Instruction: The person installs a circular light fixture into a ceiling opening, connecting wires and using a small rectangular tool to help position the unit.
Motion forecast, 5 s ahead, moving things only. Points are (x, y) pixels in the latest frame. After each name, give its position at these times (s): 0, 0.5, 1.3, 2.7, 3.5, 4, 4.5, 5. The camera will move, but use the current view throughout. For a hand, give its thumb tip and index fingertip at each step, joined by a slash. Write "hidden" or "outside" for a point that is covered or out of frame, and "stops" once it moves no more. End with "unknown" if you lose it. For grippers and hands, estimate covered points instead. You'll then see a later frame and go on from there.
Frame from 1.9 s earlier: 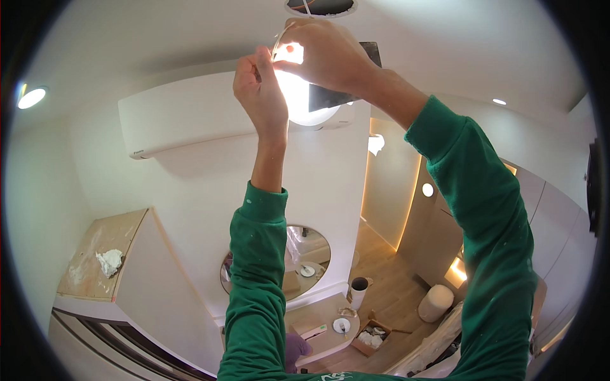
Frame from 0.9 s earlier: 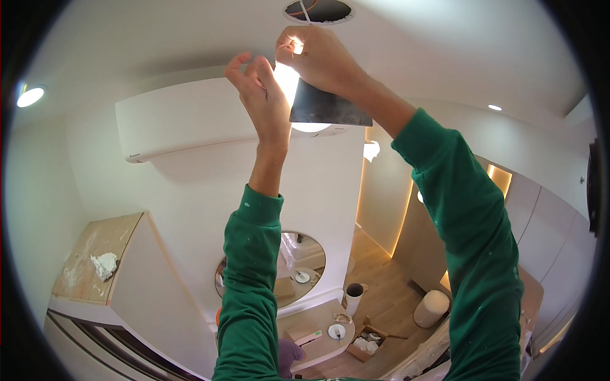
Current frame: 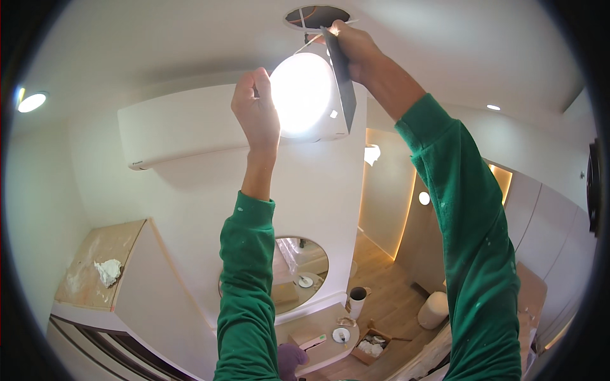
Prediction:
round LED light fixture: (299, 93) (286, 93) (294, 99) hidden hidden hidden hidden hidden
rectangular metal scraper: (342, 81) (356, 75) (419, 274) outside outside outside outside outside
strip of masking tape: (307, 44) (325, 48) (395, 250) outside outside outside (378, 375) (388, 376)
left hand: (261, 72)/(267, 86) (238, 76)/(246, 96) (245, 101)/(262, 89) outside (389, 380)/outside (388, 375)/outside (381, 373)/(387, 378) (394, 370)/(396, 376)
right hand: (330, 31)/(322, 37) (357, 33)/(347, 38) (400, 227)/(397, 237) outside outside outside (384, 377)/(384, 378) (395, 380)/(395, 380)

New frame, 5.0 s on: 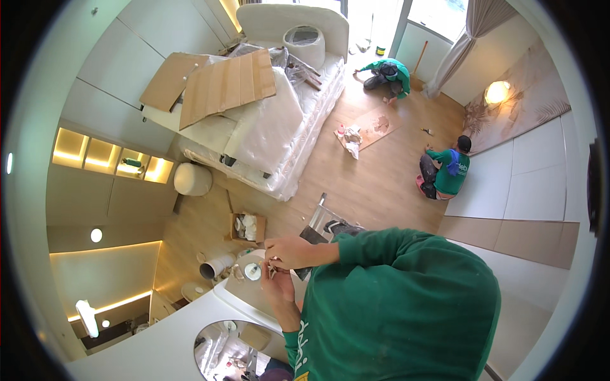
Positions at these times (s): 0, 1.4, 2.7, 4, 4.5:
rectangular metal scraper: (303, 267) (296, 266) (271, 252) hidden (260, 264)
left hand: (261, 264)/(268, 257) (258, 264)/(271, 246) (262, 252)/(272, 242) (266, 258)/(275, 245) (251, 271)/(253, 257)
right hand: (272, 263)/(273, 261) (263, 251)/(259, 246) (291, 256)/(279, 242) (303, 246)/(293, 243) (331, 163)/(324, 150)

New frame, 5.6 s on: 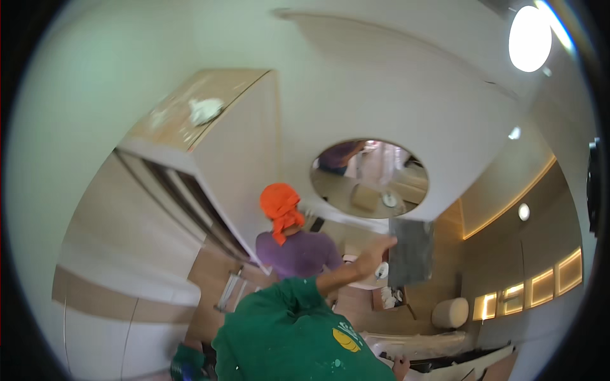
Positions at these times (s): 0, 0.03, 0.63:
rectangular metal scraper: (411, 251) (400, 240) (170, 134)
left hand: (390, 240)/(398, 242) (376, 228)/(385, 230) (161, 134)/(163, 136)
right hand: (397, 355)/(406, 351) (400, 350)/(409, 345) (411, 317)/(416, 311)

